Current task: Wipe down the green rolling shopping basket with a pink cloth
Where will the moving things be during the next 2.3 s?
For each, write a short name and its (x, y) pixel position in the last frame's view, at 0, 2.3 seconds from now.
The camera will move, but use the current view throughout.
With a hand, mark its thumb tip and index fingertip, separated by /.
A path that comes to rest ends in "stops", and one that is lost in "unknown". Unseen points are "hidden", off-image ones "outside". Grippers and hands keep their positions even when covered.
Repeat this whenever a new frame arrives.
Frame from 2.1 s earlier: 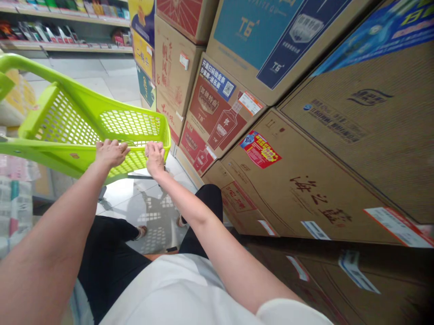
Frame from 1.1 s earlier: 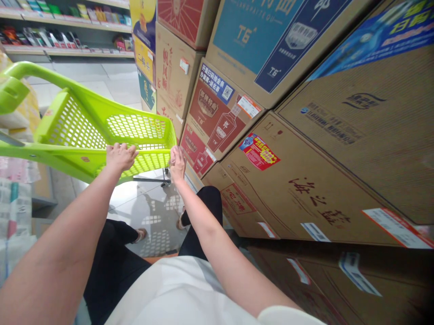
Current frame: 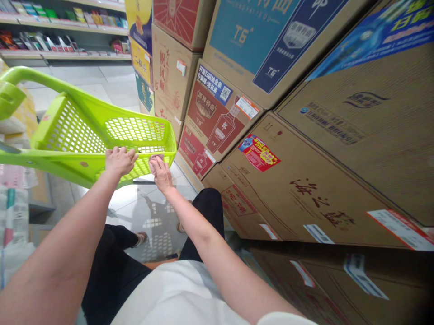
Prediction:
pink cloth: (155, 163) (170, 159)
left hand: (138, 156)/(134, 157) (120, 150)/(114, 157)
right hand: (161, 171)/(153, 160) (171, 165)/(163, 156)

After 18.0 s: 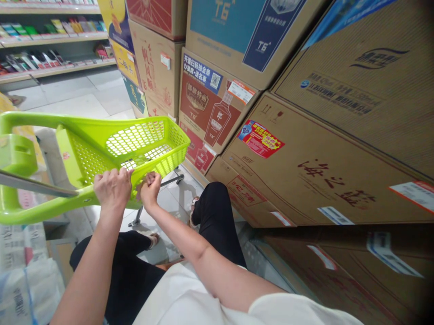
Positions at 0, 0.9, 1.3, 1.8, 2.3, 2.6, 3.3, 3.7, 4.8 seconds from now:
pink cloth: (147, 181) (139, 185) (146, 180) (129, 188) (142, 184) (121, 195) (150, 181) (124, 194) (121, 195)
left hand: (132, 171)/(124, 179) (107, 186)/(114, 180) (104, 187)/(113, 179) (105, 187)/(116, 181) (111, 186)/(121, 180) (113, 188)/(119, 180) (111, 187)/(120, 180) (112, 187)/(119, 180) (115, 187)/(119, 180)
right hand: (146, 181)/(149, 177) (143, 190)/(140, 179) (148, 182)/(148, 173) (128, 190)/(128, 182) (141, 189)/(142, 179) (113, 199)/(112, 192) (149, 183)/(151, 174) (123, 198)/(120, 192) (113, 203)/(115, 195)

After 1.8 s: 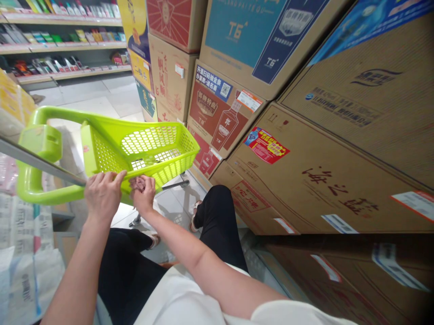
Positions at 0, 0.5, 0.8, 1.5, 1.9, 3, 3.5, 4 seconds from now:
pink cloth: (138, 184) (150, 182) (131, 190) (158, 179) (133, 190) (130, 191) (131, 192) (140, 193)
right hand: (137, 187)/(138, 179) (149, 187)/(150, 177) (123, 193)/(123, 187) (157, 182)/(159, 173) (132, 194)/(130, 188) (123, 198)/(125, 190) (125, 200)/(126, 191) (137, 198)/(136, 188)

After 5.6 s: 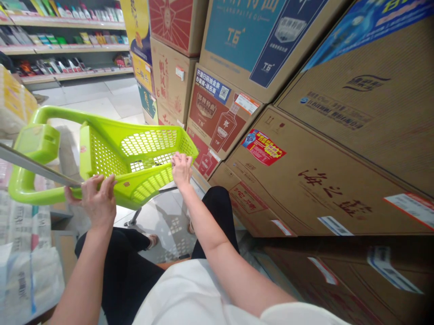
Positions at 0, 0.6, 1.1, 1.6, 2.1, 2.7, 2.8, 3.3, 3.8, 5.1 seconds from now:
pink cloth: (178, 160) (146, 168) (121, 173) (130, 168) (136, 165) (128, 171) (125, 173) (141, 170) (135, 171) (143, 183)
left hand: (113, 183)/(114, 178) (113, 185)/(109, 179) (92, 183)/(77, 179) (103, 179)/(85, 179) (118, 179)/(104, 177) (111, 178)/(112, 182) (112, 176)/(112, 183) (124, 176)/(123, 176) (111, 186)/(98, 166) (122, 180)/(122, 182)
right hand: (172, 162)/(169, 160) (143, 171)/(140, 168) (119, 177)/(116, 174) (126, 172)/(123, 171) (132, 171)/(127, 168) (129, 177)/(121, 170) (126, 182)/(117, 172) (140, 176)/(134, 167) (127, 177)/(129, 164) (137, 191)/(143, 175)

